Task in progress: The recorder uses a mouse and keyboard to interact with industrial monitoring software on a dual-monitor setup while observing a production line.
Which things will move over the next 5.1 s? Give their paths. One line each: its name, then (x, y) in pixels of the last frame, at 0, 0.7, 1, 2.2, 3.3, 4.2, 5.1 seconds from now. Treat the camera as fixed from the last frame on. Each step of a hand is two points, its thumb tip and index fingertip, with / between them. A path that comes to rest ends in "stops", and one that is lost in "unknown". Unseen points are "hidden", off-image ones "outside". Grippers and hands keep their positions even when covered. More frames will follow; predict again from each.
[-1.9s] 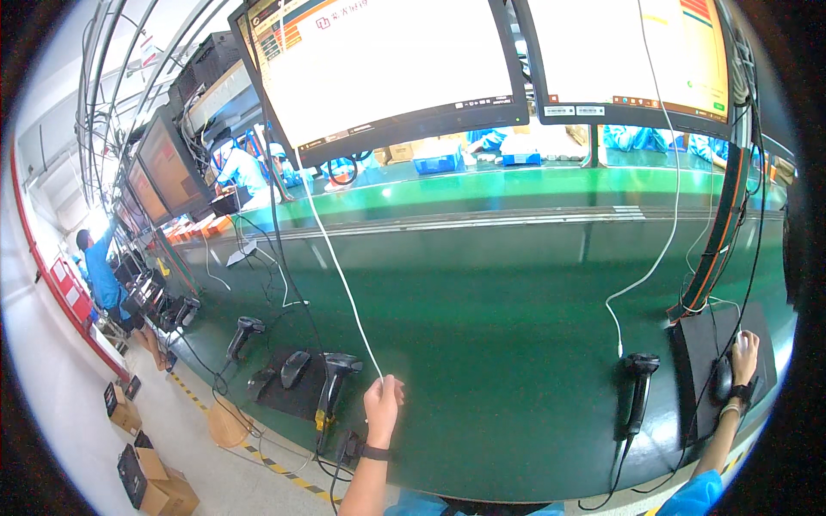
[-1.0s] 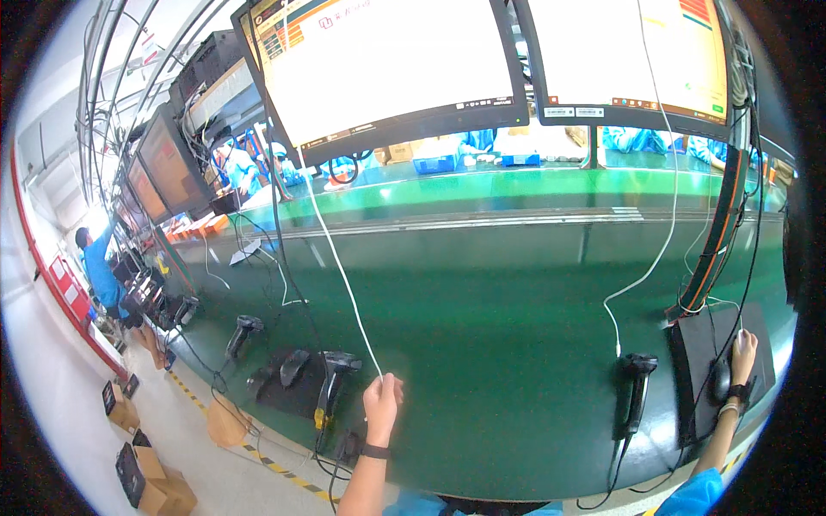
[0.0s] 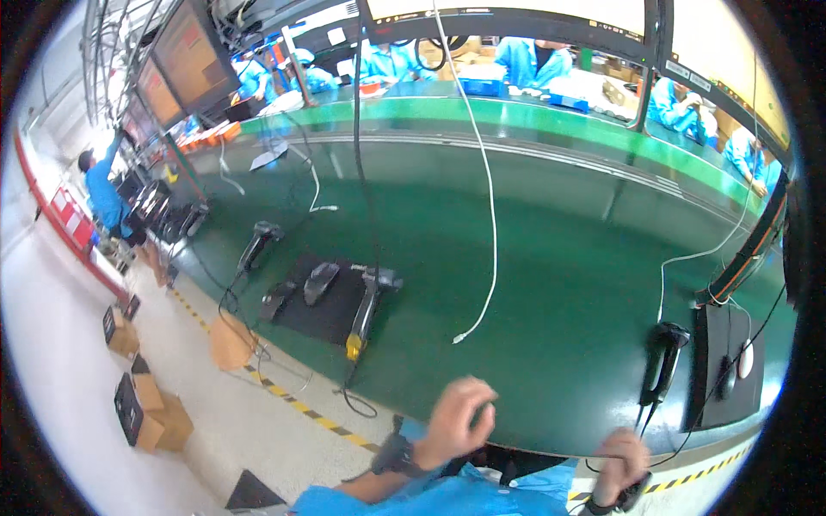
white paper sheet with handwriting: (268, 157) (268, 157) (268, 157) (268, 157) (268, 157) (312, 152) (242, 191)
left hand: (492, 408)/(490, 395) outside outside (202, 458)/(210, 467) (212, 243)/(209, 234) stops
right hand: (618, 461)/(615, 457) (524, 469)/(527, 469) (493, 513)/outside (299, 464)/(306, 475) (277, 184)/(295, 164) (322, 171)/(333, 164) (264, 222)/(269, 220)

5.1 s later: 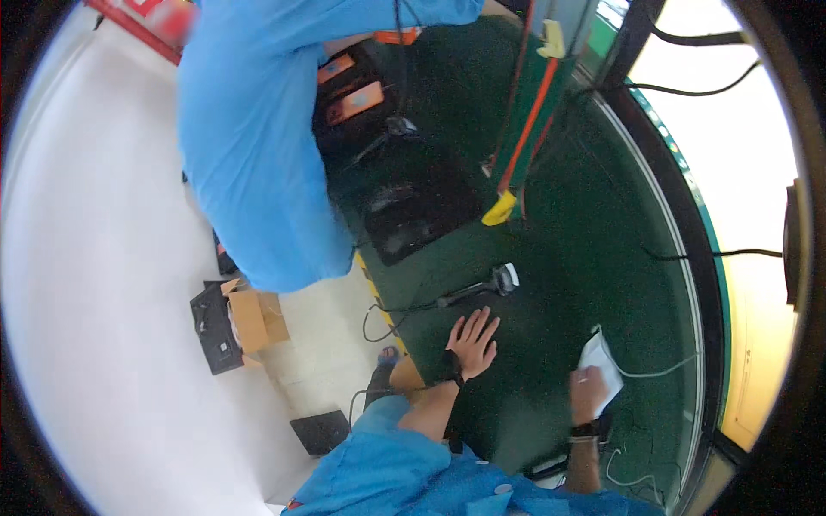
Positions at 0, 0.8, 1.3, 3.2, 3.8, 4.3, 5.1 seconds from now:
white paper sheet with handwriting: (601, 370) (506, 404) (506, 404) (523, 406) (529, 403) (532, 400) (534, 398)
left hand: (493, 342)/(497, 317) (487, 352)/(492, 340) (125, 487)/(116, 480) (402, 488)/(428, 485) (421, 473)/(441, 482) (434, 462)/(440, 466) (422, 461)/(429, 465)
right hand: (578, 372)/(584, 375) (470, 431)/(478, 427) (440, 465)/(446, 461) (501, 420)/(516, 416) (493, 421)/(510, 417) stops

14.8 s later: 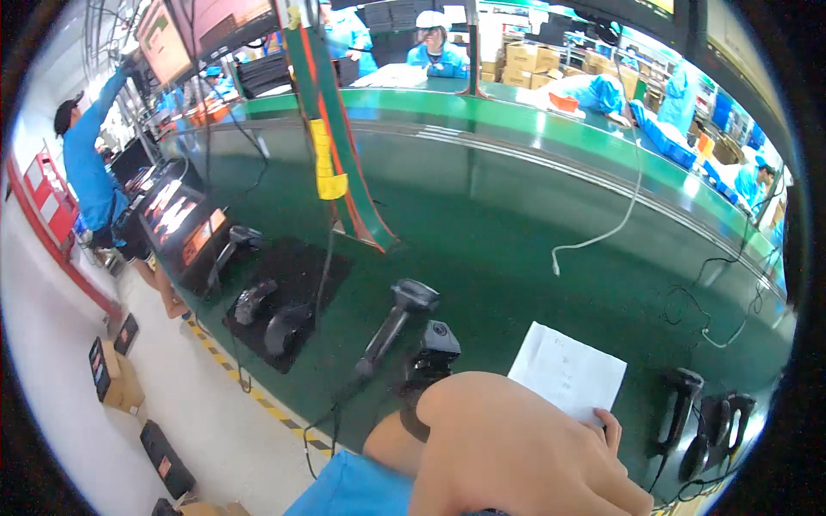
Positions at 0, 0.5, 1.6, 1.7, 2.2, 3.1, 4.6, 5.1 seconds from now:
right hand: (575, 444)/(583, 423) (573, 446)/(585, 426) (557, 444)/(570, 422) stops

